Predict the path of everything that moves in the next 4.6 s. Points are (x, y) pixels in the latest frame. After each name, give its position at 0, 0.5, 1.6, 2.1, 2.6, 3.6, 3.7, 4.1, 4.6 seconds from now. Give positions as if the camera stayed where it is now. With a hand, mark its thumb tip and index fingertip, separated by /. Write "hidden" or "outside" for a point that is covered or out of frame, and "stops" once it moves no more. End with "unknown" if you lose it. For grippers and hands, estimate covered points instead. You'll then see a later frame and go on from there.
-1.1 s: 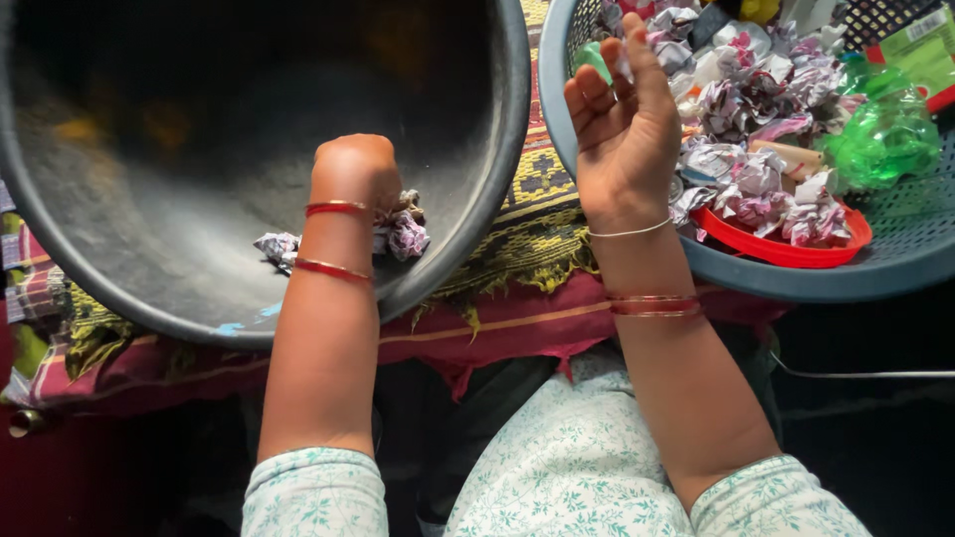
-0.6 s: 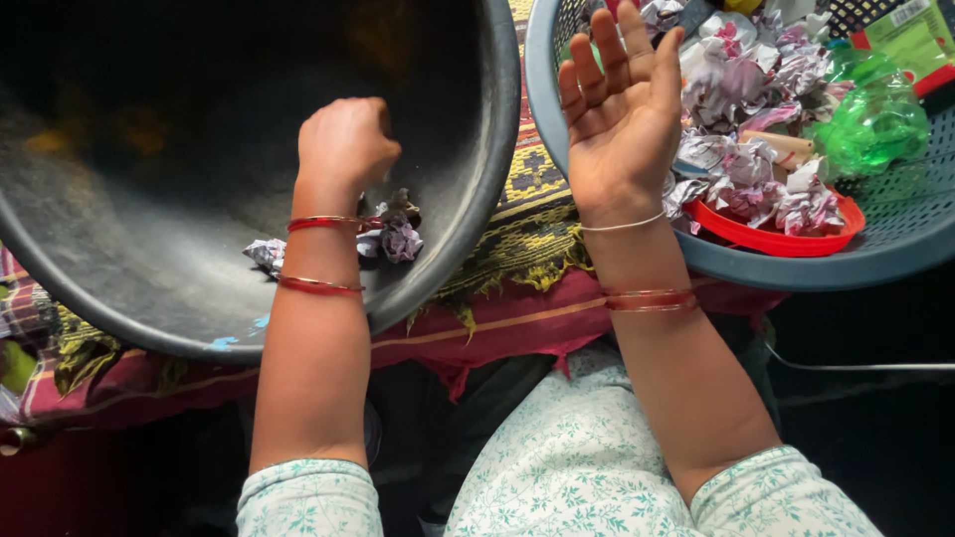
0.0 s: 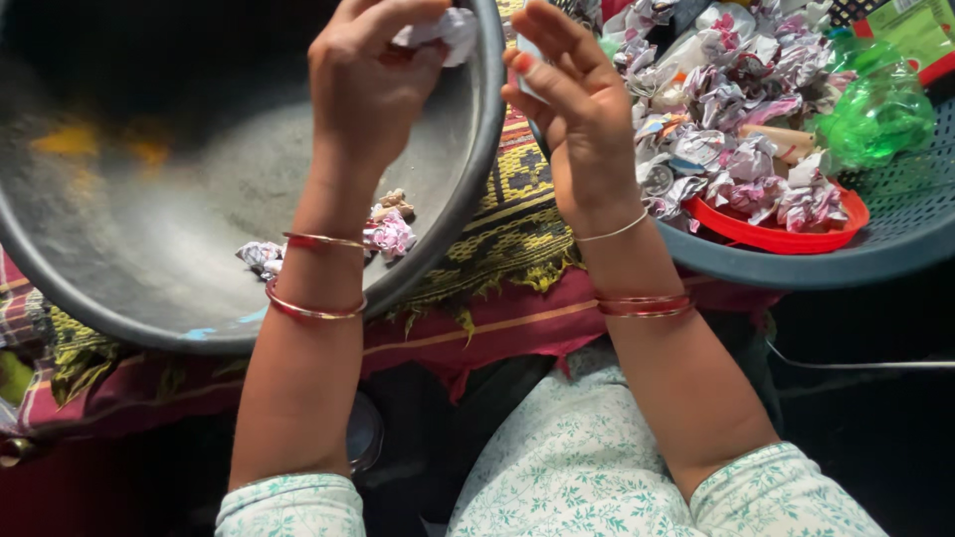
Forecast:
crumpled white paper ball: (445, 33) (507, 64) hidden hidden hidden hidden hidden hidden hidden
small crumpled white paper ball: hidden hidden (351, 199) (365, 192) (442, 76) (613, 33) (617, 34) hidden hidden
brownish crumpled scrap: (392, 203) (392, 203) (392, 203) (392, 203) (392, 203) (392, 203) (392, 203) (396, 198) (398, 166)
left hand: (441, 49)/(441, 10) (496, 72)/(485, 48) (341, 170)/(347, 158) (362, 185)/(356, 179) (432, 86)/(418, 75) (414, 148)/(396, 120) (399, 173)/(384, 140) (386, 204)/(388, 193) (386, 156)/(390, 153)
right hand: (532, 67)/(542, 8) (515, 97)/(508, 21) (699, 28)/(636, 1) (631, 28)/(600, 10) (550, 53)/(548, 18) (629, 57)/(606, 15) (624, 50)/(609, 13) (663, 33)/(619, 11) (630, 36)/(599, 17)

